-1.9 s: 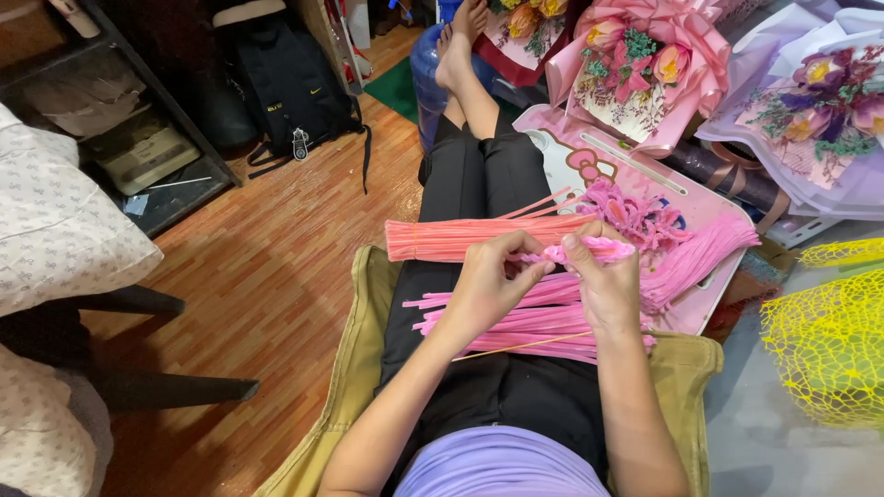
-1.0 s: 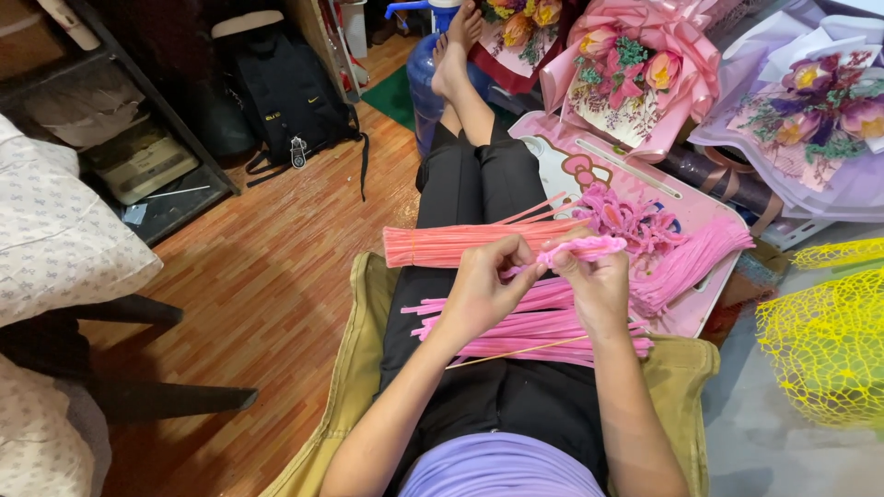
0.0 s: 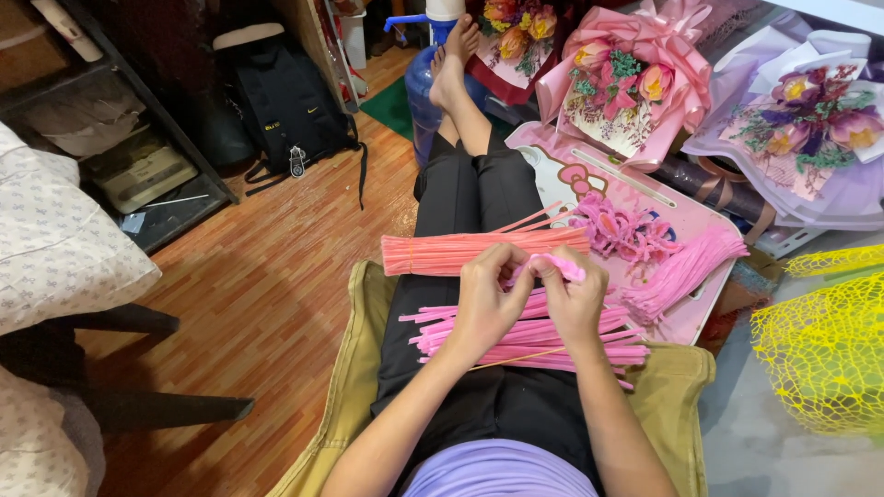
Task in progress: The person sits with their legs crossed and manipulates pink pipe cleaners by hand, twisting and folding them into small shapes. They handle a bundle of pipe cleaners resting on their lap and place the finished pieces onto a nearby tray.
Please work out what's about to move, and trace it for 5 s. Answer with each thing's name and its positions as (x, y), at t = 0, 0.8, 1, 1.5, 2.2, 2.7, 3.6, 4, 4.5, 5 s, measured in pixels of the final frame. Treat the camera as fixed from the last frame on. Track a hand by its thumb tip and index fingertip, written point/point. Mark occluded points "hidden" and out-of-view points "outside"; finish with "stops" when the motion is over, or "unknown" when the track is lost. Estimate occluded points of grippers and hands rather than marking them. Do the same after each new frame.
pink and orange pipe cleaner petal: (559, 266) (558, 268) (552, 265) (540, 263) (507, 269) (511, 279) (524, 282) (527, 273) (545, 257) (544, 261)
left hand: (535, 267)/(532, 270) (531, 266)/(528, 276) (533, 275)/(525, 276) (522, 266)/(517, 271) (510, 257)/(511, 246) (508, 267)/(516, 267) (511, 285)/(520, 283) (513, 279)/(519, 273) (527, 267)/(517, 269) (522, 263)/(514, 271)
right hand: (535, 254)/(538, 279) (537, 258)/(537, 280) (547, 251)/(535, 288) (534, 257)/(552, 266) (488, 297)/(489, 287) (497, 283)/(496, 298) (512, 294)/(509, 302) (511, 291)/(502, 294) (527, 246)/(522, 235) (524, 252)/(520, 254)

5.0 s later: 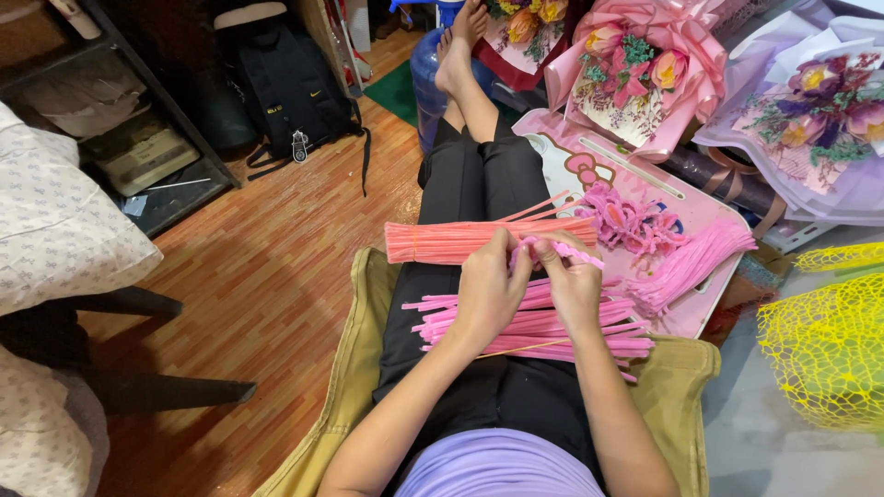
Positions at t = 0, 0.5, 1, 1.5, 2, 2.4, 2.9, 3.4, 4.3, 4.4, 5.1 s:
pink and orange pipe cleaner petal: (548, 248) (554, 252) (549, 250) (548, 250) (530, 253) (560, 238) (557, 245) (552, 240) stops
left hand: (527, 250)/(518, 258) (531, 256)/(521, 264) (532, 260)/(518, 262) (531, 262)/(521, 267) (536, 247)/(539, 225) (555, 261)/(550, 251) (551, 251)/(551, 250) (541, 243)/(543, 253) (537, 239)/(541, 246) (544, 243)/(544, 250) (551, 248)/(546, 247)
right hand: (528, 239)/(524, 241) (535, 236)/(529, 245) (546, 234)/(530, 236) (552, 236)/(530, 250) (539, 264)/(523, 249) (558, 254)/(557, 246) (561, 247)/(555, 243) (552, 244)/(546, 246) (550, 243)/(545, 234) stops

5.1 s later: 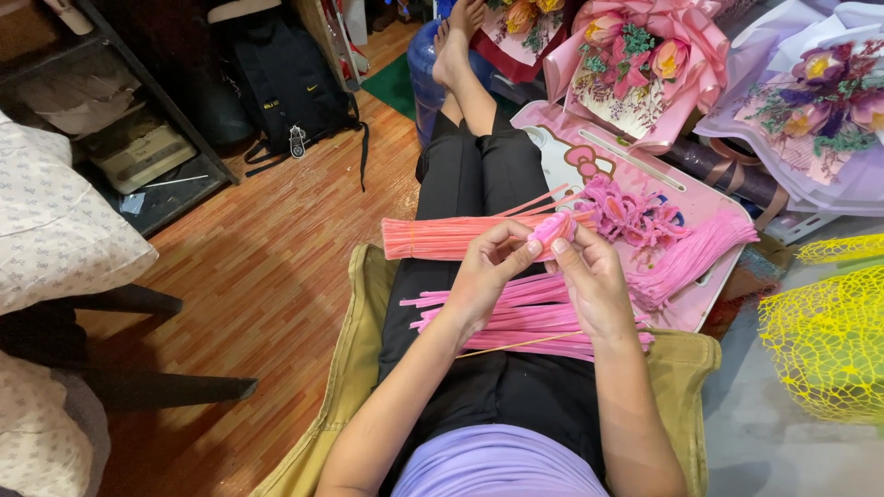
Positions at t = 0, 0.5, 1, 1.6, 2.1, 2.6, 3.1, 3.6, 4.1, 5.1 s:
pink and orange pipe cleaner petal: (551, 233) (556, 235) (547, 237) (554, 253) (525, 266) (520, 265) (530, 244) (528, 250) (525, 262) (520, 253)
left hand: (551, 242)/(546, 242) (557, 250)/(554, 246) (542, 243)/(540, 251) (552, 264)/(548, 257) (518, 269)/(515, 266) (521, 254)/(520, 224) (534, 237)/(530, 248) (532, 256)/(521, 261) (527, 257)/(516, 268) (528, 229)/(524, 249)
right hand: (552, 241)/(542, 230) (559, 241)/(551, 235) (551, 244)/(534, 231) (578, 233)/(561, 238) (546, 267)/(548, 276) (525, 270)/(512, 263) (519, 269)/(538, 264) (531, 249)/(540, 269) (527, 251)/(532, 267) (508, 278)/(515, 272)

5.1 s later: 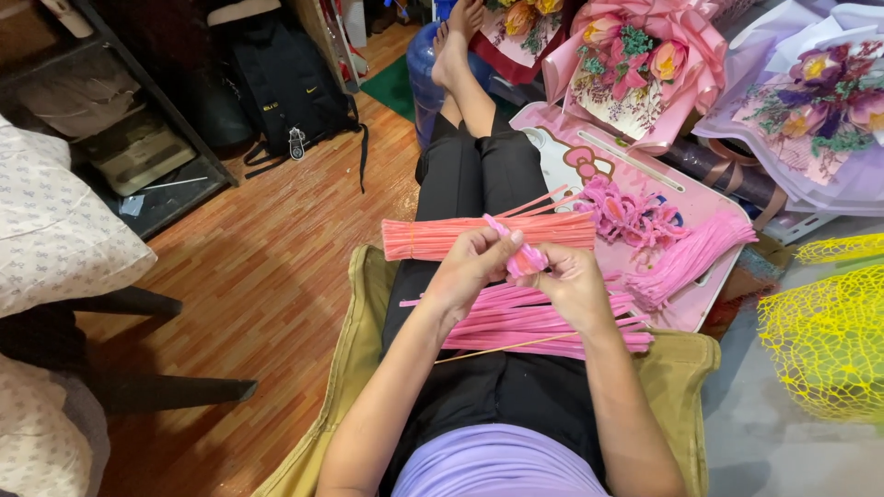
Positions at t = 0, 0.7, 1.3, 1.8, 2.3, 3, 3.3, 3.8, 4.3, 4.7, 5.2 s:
pink and orange pipe cleaner petal: (521, 255) (514, 264) (518, 247) (523, 259) (528, 259) (526, 248) (534, 241) (571, 274) (558, 240) (522, 222) (521, 234)
left hand: (528, 232)/(525, 251) (510, 233)/(504, 255) (518, 235)/(508, 248) (535, 257)/(531, 257) (532, 250)/(528, 254) (511, 225)/(512, 239) (505, 222)/(513, 238) (557, 291)/(561, 283) (563, 269)/(557, 255) (544, 246)/(532, 236) (502, 220)/(506, 230)
right hand: (508, 280)/(516, 274) (506, 293)/(513, 295) (513, 261)/(521, 249) (532, 253)/(532, 261) (544, 250)/(547, 263) (547, 246)/(540, 249) (558, 237)/(547, 237) (583, 234)/(570, 258) (608, 222)/(561, 220) (541, 243)/(535, 242) (564, 257)/(569, 248)

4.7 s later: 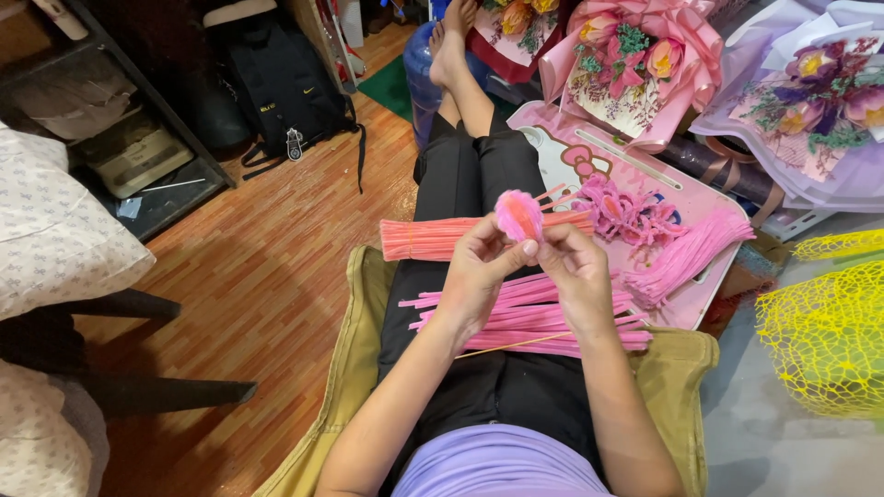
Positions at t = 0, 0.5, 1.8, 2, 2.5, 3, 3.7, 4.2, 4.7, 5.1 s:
pink and orange pipe cleaner petal: (519, 218) (518, 231) (529, 245) (521, 248) (655, 206) hidden hidden hidden hidden hidden
left hand: (541, 242)/(529, 232) (498, 216)/(503, 226) (513, 230)/(515, 244) (516, 225)/(519, 241) (488, 220)/(490, 200) (475, 216)/(476, 194) (467, 210)/(470, 190) (436, 201)/(443, 185) (434, 263)/(436, 230) (433, 264)/(435, 230)
right hand: (538, 239)/(532, 238) (562, 253)/(566, 244) (541, 248)/(536, 249) (526, 258)/(529, 254) (654, 220)/(662, 214) (684, 213)/(698, 202) (516, 303)/(510, 290) (510, 288)/(504, 280) (496, 249)/(492, 234) (503, 247)/(500, 238)

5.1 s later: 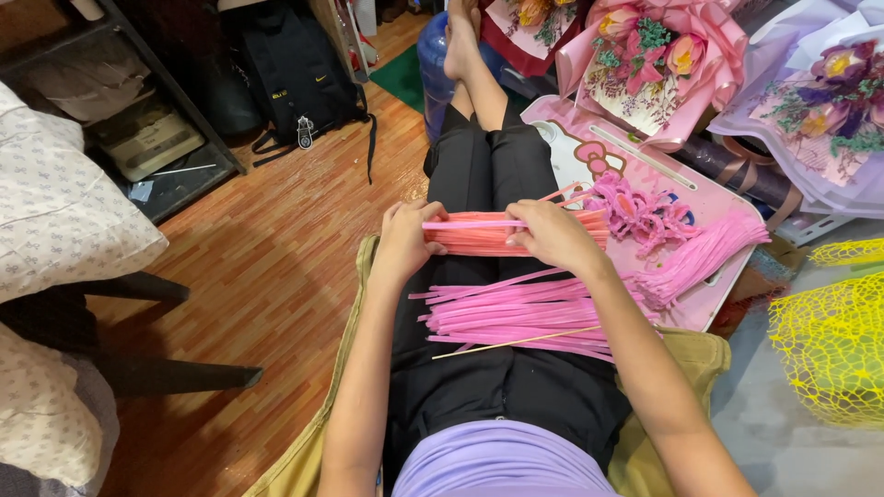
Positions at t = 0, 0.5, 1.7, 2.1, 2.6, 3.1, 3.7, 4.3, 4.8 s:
small bunch of straight pink and orange pipe cleaners: (503, 224) (540, 207) (487, 252) (481, 257) (436, 253) (408, 251) (401, 251) (396, 246) (395, 241)
left hand: (444, 256)/(446, 223) (443, 256)/(444, 222) (448, 217)/(456, 201) (448, 214)/(468, 195) (337, 196)/(358, 191) (258, 210)/(277, 210) (254, 211)/(272, 212) (252, 215)/(267, 215) (262, 214)/(274, 216)
right hand: (514, 242)/(512, 233) (555, 226)/(548, 212) (497, 250)/(498, 266) (498, 258)/(494, 275) (487, 279)/(468, 280) (515, 285)/(518, 268) (518, 294)/(511, 287) (510, 277)/(507, 274) (513, 270)/(493, 261)

